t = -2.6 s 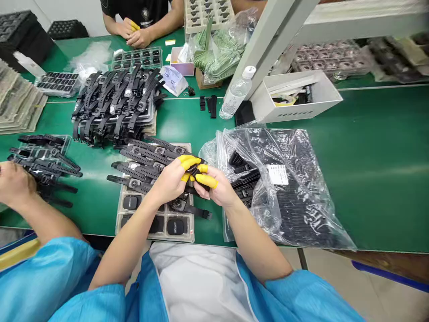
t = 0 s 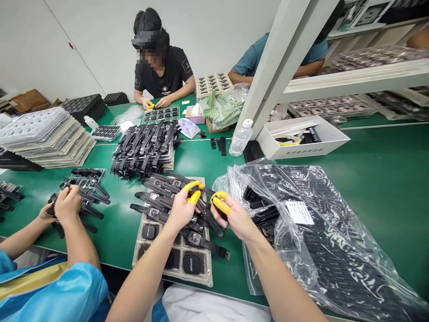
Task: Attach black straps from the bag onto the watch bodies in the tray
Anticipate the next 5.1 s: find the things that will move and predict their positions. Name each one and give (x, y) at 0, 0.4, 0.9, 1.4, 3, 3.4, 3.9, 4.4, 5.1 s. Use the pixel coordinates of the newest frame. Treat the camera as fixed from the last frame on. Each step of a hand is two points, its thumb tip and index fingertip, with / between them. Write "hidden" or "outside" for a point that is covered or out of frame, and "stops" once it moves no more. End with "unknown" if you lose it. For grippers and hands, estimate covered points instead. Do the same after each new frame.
black smartwatch with straps: (194, 191) (207, 204) (206, 202) (207, 205) (193, 196) (176, 229) stops
left hand: (199, 193)/(199, 183) (201, 206)/(215, 196) (202, 204)/(213, 195) (205, 209)/(215, 196) (198, 202)/(194, 181) (143, 227)/(151, 225) (144, 219)/(148, 211) (139, 236)/(140, 233) (134, 240)/(135, 239)
right hand: (213, 198)/(213, 202) (207, 206)/(210, 213) (210, 203)/(213, 209) (209, 205)/(216, 216) (214, 204)/(209, 201) (197, 232)/(192, 230) (192, 245)/(196, 244) (199, 221)/(199, 221) (246, 214)/(245, 208)

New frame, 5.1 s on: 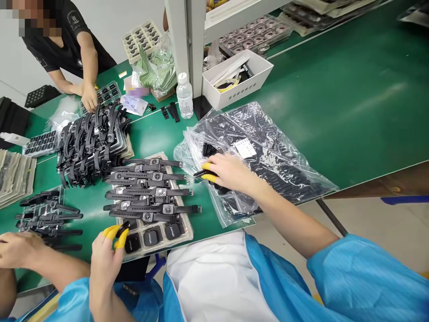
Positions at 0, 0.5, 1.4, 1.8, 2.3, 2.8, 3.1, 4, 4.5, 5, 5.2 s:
black square watch body: (122, 230) (119, 233) (109, 224) (159, 163) (172, 170) (172, 169) (172, 169) (160, 167) (158, 167) (138, 164) (125, 167)
pair of black watch straps: (204, 173) (211, 167) (240, 135) (183, 171) (183, 183) (183, 179) (183, 177) (181, 181) (178, 180) (166, 175) (160, 176)
left hand: (117, 242)/(118, 240) (114, 246)/(114, 245) (110, 234)/(107, 221) (162, 171)/(159, 162) (166, 181)/(175, 162) (167, 175)/(175, 161) (169, 174)/(175, 161) (163, 167)/(162, 162) (164, 166)/(161, 166) (142, 163)/(139, 162) (127, 162)/(125, 163)
right hand: (205, 173)/(204, 168) (215, 168)/(218, 165) (227, 139)/(234, 133) (175, 156)/(178, 163) (170, 175)/(174, 179) (172, 172)/(177, 177) (173, 170)/(179, 175) (170, 171)/(173, 179) (171, 171)/(169, 180) (171, 175)/(170, 183) (170, 176)/(170, 185)

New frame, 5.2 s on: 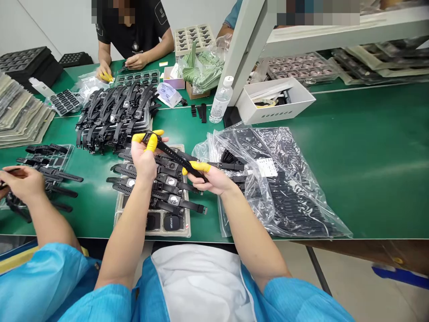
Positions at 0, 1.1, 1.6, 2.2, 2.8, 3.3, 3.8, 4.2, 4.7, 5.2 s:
black square watch body: (150, 139) (167, 143) (191, 160) (190, 161) (195, 165) (197, 163) (195, 152) (174, 164) (126, 207) (127, 201)
pair of black watch straps: (180, 160) (189, 170) (197, 173) (194, 175) (200, 171) (203, 170) (201, 159) (183, 167) (145, 208) (144, 206)
left hand: (157, 133)/(150, 136) (171, 138)/(168, 135) (184, 163)/(200, 152) (183, 164)/(198, 153) (191, 165)/(200, 154) (193, 167)/(200, 158) (191, 156)/(200, 140) (147, 161)/(155, 155) (105, 210)/(116, 208) (114, 196)/(112, 192)
right hand: (189, 164)/(185, 174) (194, 162)/(195, 159) (193, 164)/(193, 168) (194, 162)/(196, 168) (197, 160)/(205, 172) (194, 161)/(197, 169) (196, 157)/(195, 159) (192, 164)/(188, 164) (209, 167)/(207, 162) (212, 163)/(210, 158)

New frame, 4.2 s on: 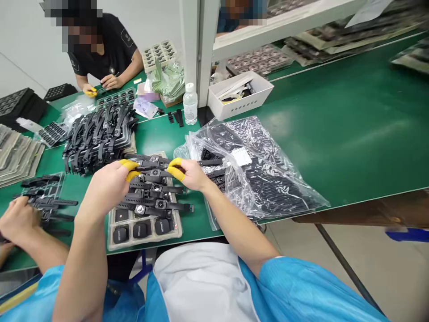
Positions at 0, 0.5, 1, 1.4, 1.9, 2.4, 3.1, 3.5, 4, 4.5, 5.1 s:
black square watch body: (154, 173) (119, 221) (121, 216) (118, 218) stops
pair of black watch straps: (164, 174) (138, 219) (138, 217) (107, 217) stops
black square watch body: (163, 226) (163, 226) (163, 226) (163, 226) (163, 226) (161, 225) (166, 151) (163, 154) (166, 160) stops
pair of black watch straps: hidden (193, 167) (194, 161) (191, 156) (183, 160) (188, 147) (191, 160) (178, 160) (172, 167) (172, 164) (176, 164)
left hand: (127, 175)/(135, 168) (97, 227)/(109, 224) (106, 213)/(104, 210) (152, 237)/(155, 233) (164, 237)/(163, 237) (155, 233)/(160, 235) (167, 156)/(167, 154) (165, 158)/(163, 153) (163, 166)/(171, 152) (164, 165)/(171, 152) (170, 165)/(175, 157)
right hand: (167, 169)/(167, 170) (192, 168)/(191, 164) (194, 164)/(192, 160) (187, 155)/(187, 152) (187, 165)/(187, 166) (186, 157)/(189, 151) (185, 151)/(191, 149) (169, 150)/(175, 152) (163, 156)/(168, 164) (164, 154)/(171, 163) (166, 152)/(173, 155)

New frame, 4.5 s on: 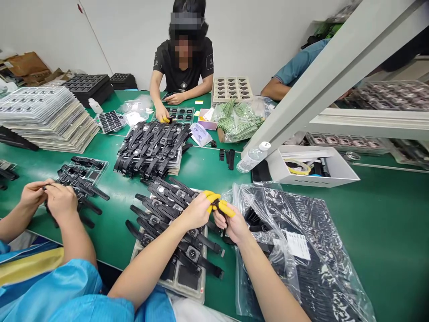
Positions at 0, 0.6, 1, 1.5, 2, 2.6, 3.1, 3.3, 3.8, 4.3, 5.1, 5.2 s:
black square watch body: (215, 203) (219, 206) (218, 207) (221, 206) (218, 206) (220, 206) (217, 205) (221, 203) (222, 203) (220, 206) (189, 180) (188, 180)
pair of black watch straps: (222, 216) (227, 219) (226, 220) (228, 218) (226, 219) (228, 222) (225, 220) (229, 218) (229, 217) (227, 218) (205, 199) (205, 198)
left hand: (208, 208)/(222, 198) (215, 211)/(223, 204) (214, 209)/(224, 201) (216, 210)/(223, 203) (212, 211)/(223, 204) (214, 209)/(223, 199) (216, 209)/(223, 205) (215, 204)/(223, 201) (217, 207)/(225, 200) (212, 208)/(224, 203) (195, 177)/(184, 177) (195, 177)/(183, 177)
right hand: (219, 204)/(219, 212) (223, 203)/(223, 204) (224, 203)/(224, 201) (224, 203)/(224, 201) (222, 205)/(225, 203) (224, 206)/(223, 207) (222, 205)/(224, 202) (224, 205)/(225, 201) (226, 205)/(226, 200) (224, 208)/(226, 203) (216, 208)/(217, 214) (217, 210)/(218, 214)

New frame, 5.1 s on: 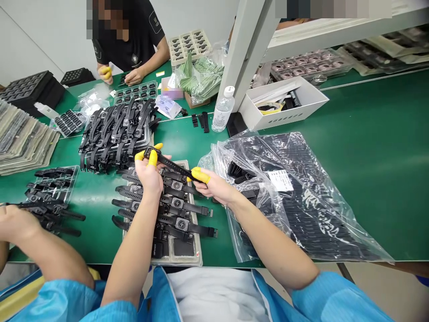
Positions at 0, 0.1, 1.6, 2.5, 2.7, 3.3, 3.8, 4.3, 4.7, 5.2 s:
black square watch body: (151, 153) (150, 152) (195, 168) (194, 163) (177, 156) (180, 255) (182, 247) stops
pair of black watch straps: (176, 167) (175, 167) (198, 182) (200, 175) (193, 166) (210, 275) (203, 255) stops
black square watch body: hidden hidden hidden hidden hidden hidden hidden hidden (146, 250) (167, 218)
pair of black watch straps: hidden hidden hidden hidden hidden (216, 195) (209, 179) (218, 160) (218, 156) (213, 173)
left hand: (155, 147)/(149, 152) (155, 147)/(147, 153) (188, 172)/(200, 160) (189, 169)/(196, 153) (173, 163)/(178, 148) (155, 248)/(169, 252) (169, 242)/(172, 237) (152, 260)/(151, 265) (156, 260)/(153, 261) (161, 220)/(170, 208)
right hand: (189, 173)/(194, 179) (190, 174)/(195, 178) (196, 171)/(200, 174) (195, 170)/(198, 170) (196, 171)/(197, 172) (223, 201)/(221, 196) (215, 182)/(214, 184) (220, 151)/(218, 146) (236, 145)/(224, 152) (208, 171)/(208, 163)

